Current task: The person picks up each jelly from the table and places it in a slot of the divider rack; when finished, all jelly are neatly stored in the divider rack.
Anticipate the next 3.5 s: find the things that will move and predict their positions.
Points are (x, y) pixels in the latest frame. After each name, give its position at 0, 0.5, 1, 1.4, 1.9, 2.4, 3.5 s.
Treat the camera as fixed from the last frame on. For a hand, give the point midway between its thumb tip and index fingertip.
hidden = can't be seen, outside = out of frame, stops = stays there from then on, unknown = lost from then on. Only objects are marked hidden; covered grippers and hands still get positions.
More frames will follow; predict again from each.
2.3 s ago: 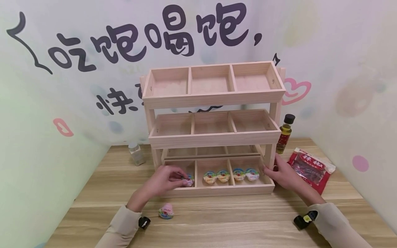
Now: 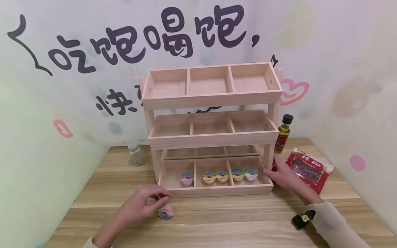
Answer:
pink jelly cup: (166, 212) (167, 213) (176, 207) (180, 204) (180, 208) (182, 199) (176, 176)
left hand: (170, 198) (171, 209) (183, 203) (187, 201) (187, 211) (187, 199) (179, 176)

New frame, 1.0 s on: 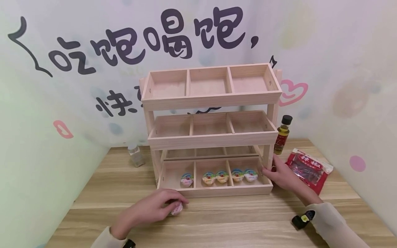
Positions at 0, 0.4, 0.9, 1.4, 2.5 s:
pink jelly cup: (176, 208) (180, 205) (180, 209) (182, 199) (176, 177)
left hand: (183, 203) (186, 202) (186, 211) (187, 200) (179, 177)

